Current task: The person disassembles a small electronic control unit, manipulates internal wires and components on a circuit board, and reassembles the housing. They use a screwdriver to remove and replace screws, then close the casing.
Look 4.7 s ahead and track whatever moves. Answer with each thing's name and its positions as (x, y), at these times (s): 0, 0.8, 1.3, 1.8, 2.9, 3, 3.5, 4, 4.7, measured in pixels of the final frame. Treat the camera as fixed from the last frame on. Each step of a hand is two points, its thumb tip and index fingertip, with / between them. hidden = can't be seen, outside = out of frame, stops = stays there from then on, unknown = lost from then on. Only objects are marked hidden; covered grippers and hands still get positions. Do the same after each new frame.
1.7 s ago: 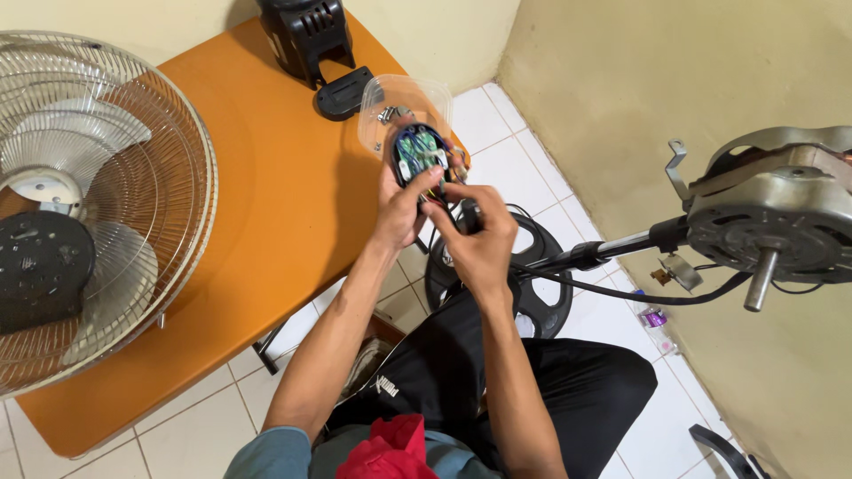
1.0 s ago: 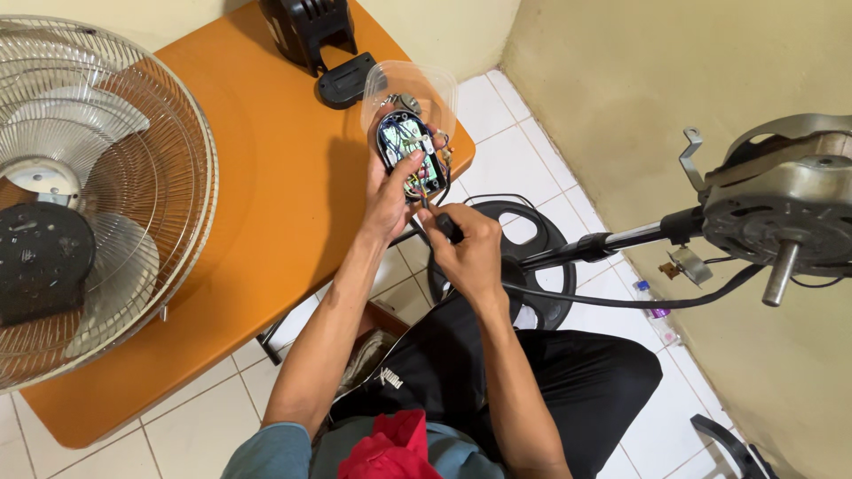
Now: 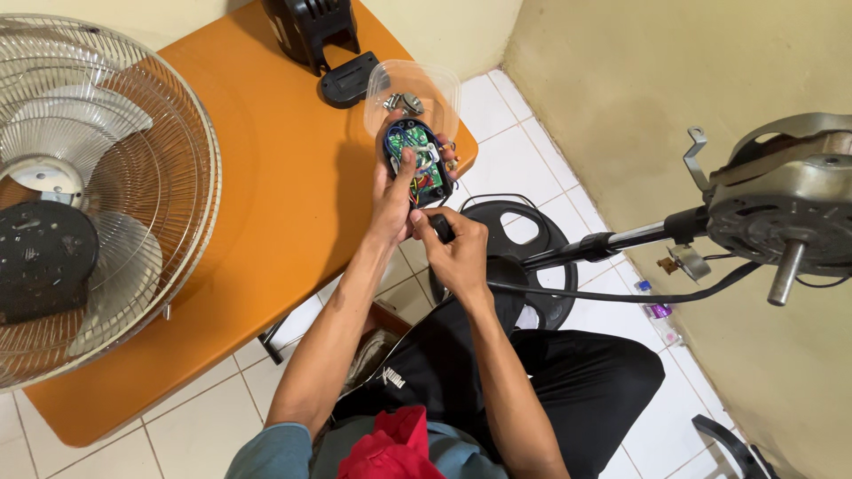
black-handled screwdriver: (437, 224) (445, 222) (450, 222) (460, 219) (465, 185) (459, 188) (434, 197) (450, 187) (441, 184)
left hand: (406, 150)/(402, 112) (403, 183)/(405, 112) (417, 193)/(403, 111) (429, 186)/(414, 119) (403, 173)/(403, 119) (407, 170)/(404, 115) (410, 156)/(401, 114) (410, 153)/(410, 134) (412, 151)/(407, 124)
right hand: (416, 213)/(415, 218) (423, 210)/(420, 225) (422, 211)/(423, 228) (424, 218)/(427, 229) (419, 187)/(439, 150) (418, 185)/(430, 156) (413, 180)/(417, 162) (414, 178)/(435, 153) (415, 170)/(421, 155)

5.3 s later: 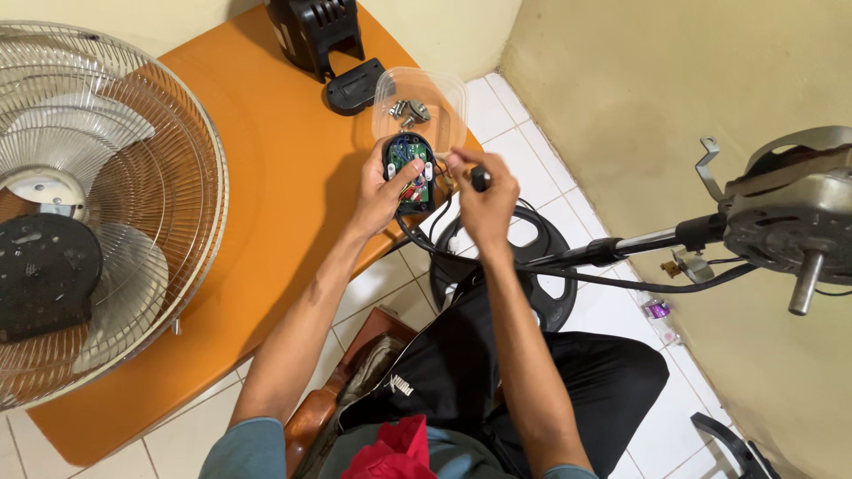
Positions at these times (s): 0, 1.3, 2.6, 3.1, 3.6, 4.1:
black control unit with circuit board and cables: (409, 173) (405, 165) (401, 164) (407, 163) (397, 163) (392, 161)
black-handled screwdriver: (475, 178) (433, 210) (442, 215) (432, 217) (455, 202) (451, 203)
left hand: (420, 162)/(413, 142) (410, 151)/(394, 133) (408, 151)/(380, 127) (410, 157)/(413, 150) (419, 166)/(403, 151) (408, 160)/(392, 147)
right hand: (451, 158)/(457, 149) (419, 193)/(428, 178) (408, 193)/(422, 177) (414, 191)/(426, 171) (415, 193)/(427, 182) (417, 200)/(425, 178)

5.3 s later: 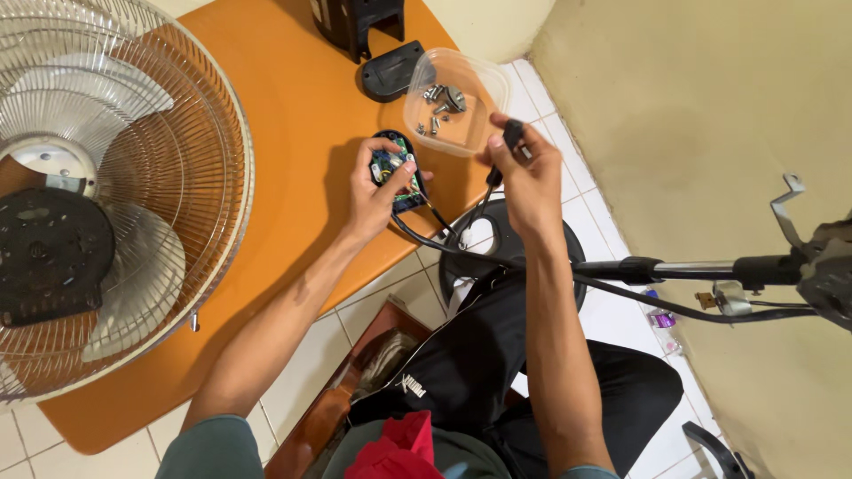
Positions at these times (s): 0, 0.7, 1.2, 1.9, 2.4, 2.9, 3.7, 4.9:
black-handled screwdriver: (505, 149) (457, 108) (442, 109) stops
left hand: (411, 167)/(397, 152) (411, 165)/(397, 153) (413, 159)/(397, 147) (397, 153)/(383, 141) (401, 153)/(389, 142) (399, 152)/(389, 141) (400, 156)/(396, 137) (404, 156)/(400, 139)
right hand: (494, 140)/(494, 124) (472, 111)/(495, 108) (453, 164)/(461, 163) (427, 192)/(429, 199) (431, 174)/(430, 169) (417, 186)/(423, 179) (416, 190)/(428, 181) (429, 191)/(427, 179)

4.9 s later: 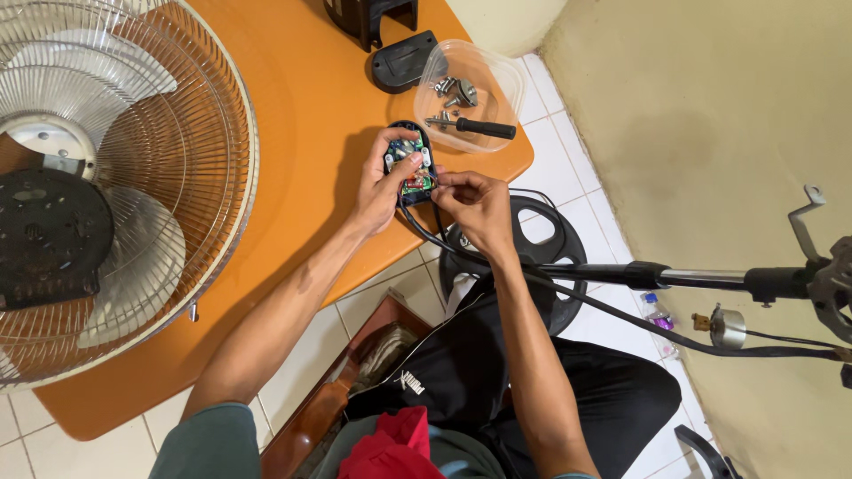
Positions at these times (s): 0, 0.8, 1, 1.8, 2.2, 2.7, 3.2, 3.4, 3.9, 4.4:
black control unit with circuit board and cables: (410, 162) (417, 164) (417, 166) (392, 158) (390, 157) (393, 158) (397, 157) (401, 157) (404, 163) (406, 168)
black plastic control unit cover: (403, 61) (403, 61) (403, 61) (403, 61) (388, 69) (382, 69) (395, 53) (435, 132) (431, 162) (430, 165)
left hand: (417, 157)/(414, 138) (426, 162)/(423, 148) (428, 163)/(423, 146) (397, 148)/(375, 116) (395, 147)/(375, 117) (396, 150)/(376, 120) (399, 150)/(395, 133) (411, 151)/(400, 126) (422, 163)/(407, 123) (423, 167)/(406, 119)
right hand: (439, 193)/(438, 180) (440, 179)/(447, 169) (434, 180)/(435, 174) (403, 86)/(398, 61) (411, 98)/(388, 52) (404, 97)/(389, 49) (376, 78)/(416, 22) (423, 121)/(449, 110) (420, 167)/(454, 132) (420, 168)/(454, 136)

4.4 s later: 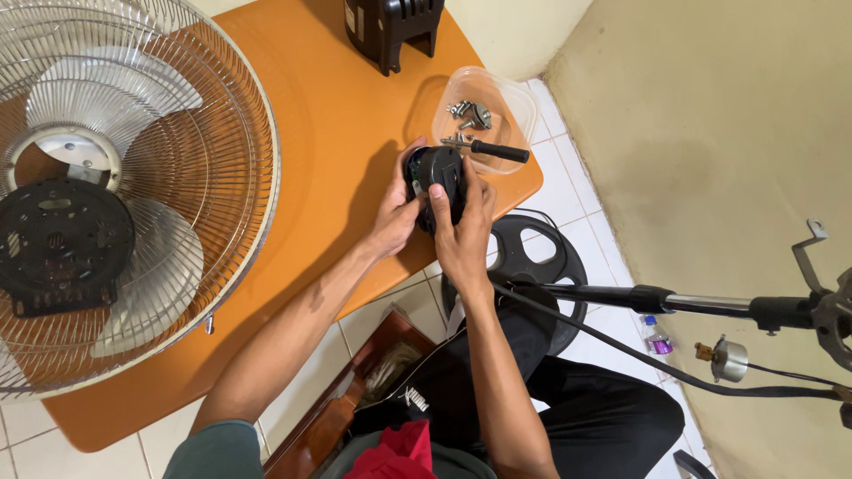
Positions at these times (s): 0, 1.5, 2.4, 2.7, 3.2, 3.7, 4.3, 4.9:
black plastic control unit cover: (445, 186) (436, 177) (433, 173) (433, 173) (425, 172) (423, 178) stops
left hand: (437, 187)/(422, 141) (412, 175)/(410, 132) (405, 168)/(407, 129) (405, 168)/(406, 128) (421, 172)/(410, 128) (400, 161)/(418, 128) (414, 188)/(431, 170) (414, 178)/(433, 162)
right hand: (436, 189)/(470, 159) (440, 181)/(451, 160) (440, 181)/(444, 170) (432, 182)/(446, 167) (436, 179)/(428, 176) (432, 194)/(424, 204) stops

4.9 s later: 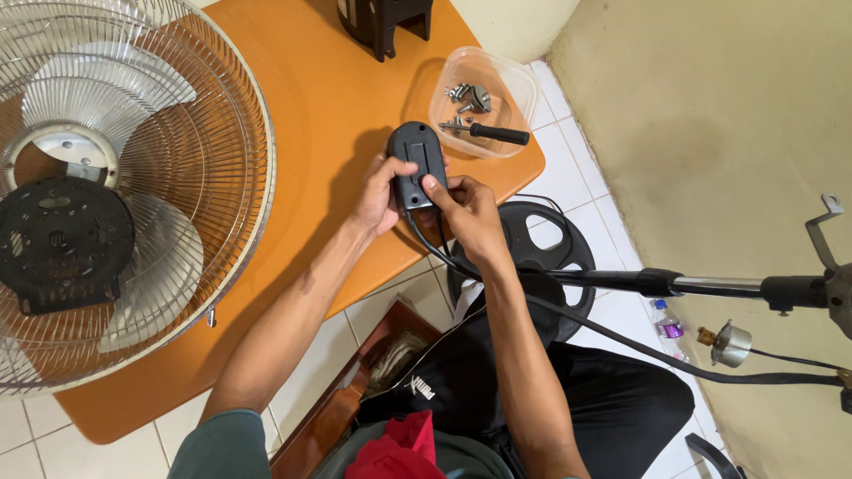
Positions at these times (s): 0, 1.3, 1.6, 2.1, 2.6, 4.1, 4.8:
black control unit with circuit board and cables: (415, 166) (425, 175) (425, 175) (419, 180) stops
black plastic control unit cover: (418, 165) (429, 177) (428, 177) (420, 179) stops
left hand: (411, 165)/(430, 147) (429, 176)/(427, 145) (430, 174)/(428, 146) (418, 169)/(410, 145) (413, 173)/(402, 150) stops
right hand: (428, 178)/(428, 191) (440, 196)/(448, 175) (439, 190)/(443, 174) (428, 185)/(444, 179) (426, 184)/(442, 179) (477, 125)/(476, 113) (464, 123)/(471, 109)

